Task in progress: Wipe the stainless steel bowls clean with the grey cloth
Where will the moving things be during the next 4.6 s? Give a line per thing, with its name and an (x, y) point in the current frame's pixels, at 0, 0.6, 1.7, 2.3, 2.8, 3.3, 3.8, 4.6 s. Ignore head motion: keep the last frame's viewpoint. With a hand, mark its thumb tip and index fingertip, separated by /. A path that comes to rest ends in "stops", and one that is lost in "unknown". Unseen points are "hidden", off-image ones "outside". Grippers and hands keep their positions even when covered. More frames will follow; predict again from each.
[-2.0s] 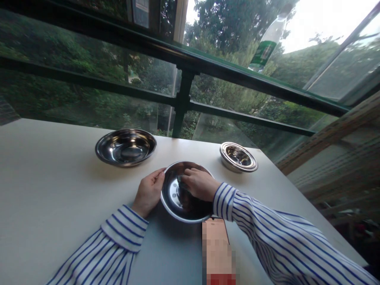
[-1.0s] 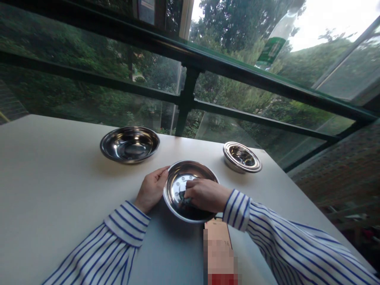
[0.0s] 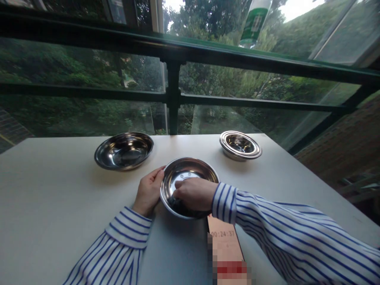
grey cloth: (179, 201) hidden (184, 179) (185, 204) (181, 179) (190, 207) (182, 181) (191, 181)

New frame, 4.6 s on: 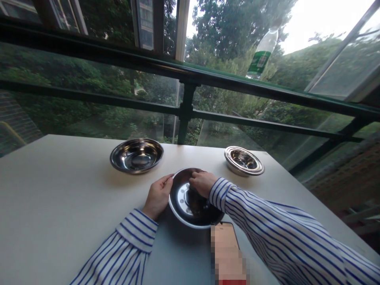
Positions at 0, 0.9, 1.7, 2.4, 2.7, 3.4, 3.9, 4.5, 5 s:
grey cloth: (195, 192) (200, 200) (198, 216) (193, 216) (202, 202) (188, 209) (181, 192) (179, 191) (202, 207)
right hand: (193, 185)/(192, 186) (200, 192)/(200, 193) (201, 216)/(196, 216) (200, 216)/(192, 218) (208, 204)/(203, 204) (190, 206)/(186, 204) (185, 194)/(181, 191) (185, 193)/(178, 192) (207, 211)/(199, 212)

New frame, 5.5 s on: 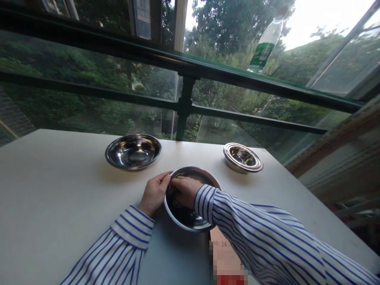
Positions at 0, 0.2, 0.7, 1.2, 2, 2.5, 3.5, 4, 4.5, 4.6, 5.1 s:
grey cloth: (174, 194) (175, 183) (185, 186) (188, 187) (180, 180) (176, 177) (184, 200) (189, 214) (180, 180) (178, 182) (183, 182)
right hand: (176, 196)/(169, 188) (179, 183)/(173, 175) (187, 197)/(182, 183) (191, 195)/(184, 183) (186, 180)/(181, 172) (177, 176)/(175, 168) unknown

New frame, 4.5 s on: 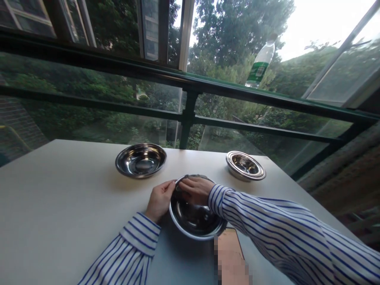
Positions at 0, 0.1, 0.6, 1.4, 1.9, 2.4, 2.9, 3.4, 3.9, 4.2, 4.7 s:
stainless steel bowl: (198, 208) (197, 208) (198, 209) (198, 202) (198, 201) (195, 199) (189, 194) (187, 194) (186, 193) (186, 193) (189, 193)
grey cloth: (184, 188) (182, 190) (187, 190) (185, 214) (192, 186) (197, 190) (224, 190) (220, 194) (213, 198) (204, 208) (203, 211)
left hand: (177, 182)/(181, 180) (178, 183)/(181, 181) (179, 183)/(182, 181) (177, 182)/(180, 179) (177, 182)/(179, 180) (175, 182)/(176, 180) (167, 181)/(168, 178) (163, 182)/(163, 179) stops
right hand: (179, 196)/(178, 195) (178, 198)/(176, 194) (186, 194)/(187, 193) (188, 218)/(179, 214) (193, 188)/(190, 186) (201, 200)/(188, 180) (227, 187)/(218, 177) (222, 202)/(214, 189) (217, 206)/(209, 195) (210, 219)/(200, 207) (210, 218)/(201, 216)

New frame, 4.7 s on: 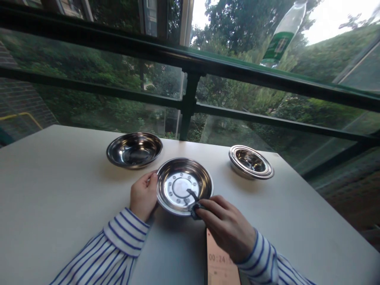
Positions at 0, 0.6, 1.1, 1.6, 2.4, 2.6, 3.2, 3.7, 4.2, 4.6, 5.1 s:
grey cloth: (197, 208) (171, 205) (165, 202) (170, 205) (206, 203) (207, 204) (209, 205) (211, 206) (213, 200) (214, 206) (216, 195)
left hand: (158, 174)/(159, 172) (158, 174)/(160, 173) (159, 175)/(160, 173) (157, 174)/(160, 169) (159, 172)/(161, 168) (161, 172)/(164, 168) (164, 171)/(165, 168) (163, 171)/(165, 168) (166, 171)/(166, 168) stops
right hand: (203, 218)/(193, 213) (172, 218)/(172, 216) (160, 216)/(164, 218) (169, 221)/(169, 219) (212, 214)/(202, 204) (212, 217)/(201, 207) (216, 218)/(205, 208) (218, 216)/(206, 206) (220, 217)/(208, 207) (220, 218)/(209, 208) (223, 209)/(211, 200)

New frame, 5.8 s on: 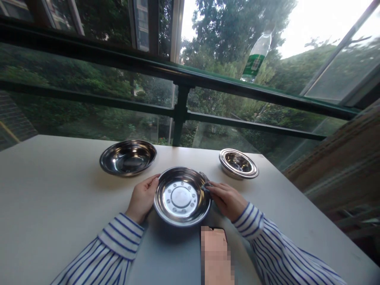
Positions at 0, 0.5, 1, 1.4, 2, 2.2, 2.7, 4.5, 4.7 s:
grey cloth: (206, 186) (202, 177) (187, 169) (167, 173) (205, 178) (210, 185) (178, 166) (161, 178) (157, 182)
left hand: (163, 177)/(164, 175) (163, 178)/(166, 175) (162, 178)/(166, 175) (163, 178)/(167, 174) (163, 180)/(167, 176) (163, 180)/(168, 176) (164, 179)/(167, 176) (153, 174)/(164, 186) (153, 173)/(166, 185)
right hand: (213, 195)/(203, 192) (207, 183)/(200, 181) (188, 174)/(183, 175) (172, 179)/(165, 179) (210, 183)/(203, 184) (214, 188)/(206, 187) (180, 170)/(175, 170) (163, 190)/(159, 187) (162, 196)/(157, 192)

